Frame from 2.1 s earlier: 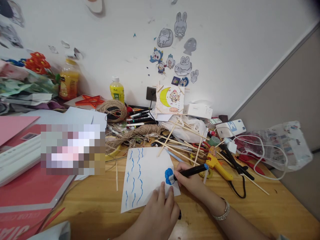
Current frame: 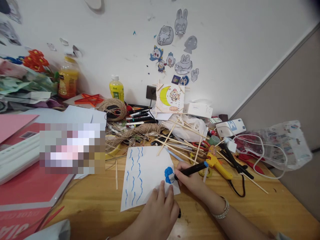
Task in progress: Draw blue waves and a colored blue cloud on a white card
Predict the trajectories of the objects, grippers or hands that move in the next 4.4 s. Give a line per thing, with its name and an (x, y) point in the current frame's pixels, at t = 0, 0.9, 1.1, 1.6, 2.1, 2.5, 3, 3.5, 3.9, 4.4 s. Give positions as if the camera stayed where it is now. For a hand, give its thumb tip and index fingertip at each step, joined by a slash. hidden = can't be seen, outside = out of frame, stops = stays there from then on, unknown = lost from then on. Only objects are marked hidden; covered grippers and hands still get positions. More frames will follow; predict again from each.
black marker cap: (179, 213) (179, 214) (179, 213) (179, 213) (179, 214) (179, 214) (179, 214) (179, 214) (179, 214) (184, 222)
left hand: (176, 215)/(175, 201) (175, 216)/(175, 201) (174, 216)/(174, 201) (175, 216)/(175, 201) (173, 217)/(174, 201) (173, 219)/(175, 202) (173, 218)/(175, 201) (173, 217)/(174, 201) (174, 217)/(175, 201) (178, 215)/(176, 209)
right hand: (173, 169)/(179, 177) (174, 170)/(179, 177) (176, 168)/(178, 173) (175, 169)/(174, 173) (174, 169)/(176, 175) (174, 169)/(177, 176) (174, 169)/(176, 175) (174, 169)/(176, 175) (174, 168)/(176, 175) (179, 163)/(175, 160)

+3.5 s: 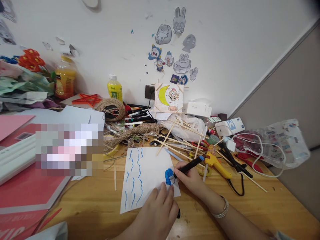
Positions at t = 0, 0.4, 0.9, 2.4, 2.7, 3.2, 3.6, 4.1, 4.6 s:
white card with blue drawing: (149, 178) (149, 178) (150, 181) (149, 198) (165, 204) (173, 201) (172, 198) stops
black marker with blue end: (190, 166) (190, 166) (194, 170) (181, 175) (182, 173) (193, 170) (193, 172) (187, 175) (187, 175)
black marker cap: (178, 214) (179, 214) (183, 222) (142, 161) (136, 179) (166, 217) hidden hidden hidden
left hand: (173, 217)/(174, 201) (174, 217)/(174, 201) (177, 215)/(175, 209) (135, 176)/(140, 166) (130, 185)/(136, 186) (168, 212)/(166, 206) (183, 220)/(183, 212) (179, 219)/(183, 208) (181, 220)/(182, 208)
right hand: (173, 169)/(175, 175) (174, 168)/(175, 175) (178, 162)/(175, 159) (177, 168)/(169, 155) (180, 164)/(172, 151) (181, 161)/(177, 151) (176, 166)/(174, 163) (172, 171)/(169, 176) (171, 171)/(168, 176)

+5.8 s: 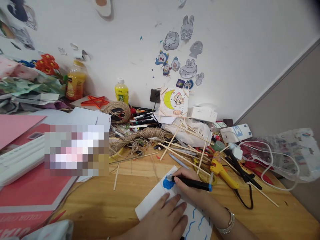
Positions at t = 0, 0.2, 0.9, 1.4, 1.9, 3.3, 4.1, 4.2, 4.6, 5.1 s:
left hand: (182, 230)/(186, 218) (182, 230)/(186, 218) (184, 235)/(186, 218) (184, 235)/(186, 218) (184, 234)/(186, 218) (183, 234)/(186, 218) (183, 235)/(186, 218) (183, 235)/(186, 218) (182, 237)/(187, 219) outside/(187, 218)

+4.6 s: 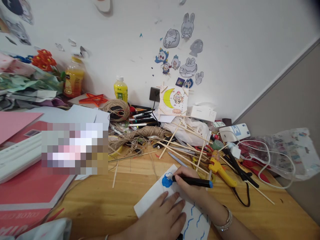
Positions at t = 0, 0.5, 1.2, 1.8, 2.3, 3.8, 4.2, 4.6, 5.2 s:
black marker with blue end: (193, 181) (193, 182) (193, 181) (193, 182) (193, 194) (193, 199) (194, 198) (193, 197) (193, 194)
left hand: (180, 234)/(185, 216) (179, 238)/(185, 216) outside/(186, 216) outside/(185, 216) outside/(185, 215) (182, 239)/(187, 215) (184, 234)/(186, 216) stops
right hand: (175, 176)/(174, 181) (176, 175)/(174, 181) (177, 175)/(175, 182) (176, 175)/(175, 182) (174, 183)/(171, 187) (175, 184)/(172, 188) (175, 185)/(172, 187) stops

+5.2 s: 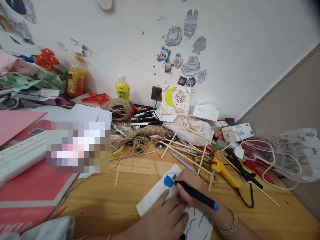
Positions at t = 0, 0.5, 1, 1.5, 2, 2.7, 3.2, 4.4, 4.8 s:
black marker with blue end: (196, 194) (196, 193) (197, 192) (197, 190) (198, 184) (194, 189) (177, 189) (177, 183) (172, 180)
black marker cap: (183, 237) (183, 237) (183, 237) hidden hidden (174, 208) hidden hidden hidden
left hand: (184, 232)/(188, 216) (184, 234)/(188, 216) (183, 234)/(188, 216) (186, 228)/(187, 216) (187, 219)/(185, 213) (179, 212)/(179, 202) (175, 195)/(170, 195) (161, 183)/(165, 173) (162, 187)/(164, 168)
right hand: (179, 184)/(175, 185) (180, 182)/(176, 184) (180, 182)/(176, 184) (180, 181)/(177, 184) (183, 172)/(178, 169) (189, 169)/(182, 168) (189, 174)/(184, 178) (188, 175)/(178, 171) (185, 174)/(175, 176)

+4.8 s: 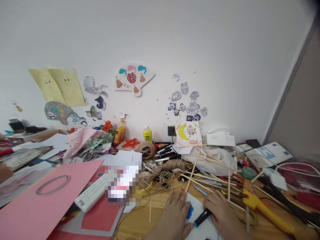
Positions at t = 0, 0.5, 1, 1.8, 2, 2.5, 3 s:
black marker with blue end: (202, 217) (206, 214) (208, 209) (205, 209) (204, 209) (202, 211) (202, 212)
left hand: (194, 225)/(191, 203) (204, 228)/(198, 225) (196, 219)/(196, 216) (186, 218)/(194, 201) (188, 218)/(195, 202) (189, 217)/(194, 202) (191, 215)/(195, 201)
right hand: (216, 210)/(205, 212) (218, 205)/(208, 209) (220, 204)/(207, 202) (217, 205)/(208, 207) (216, 206)/(208, 208) (213, 212)/(206, 212) (210, 214)/(203, 214)

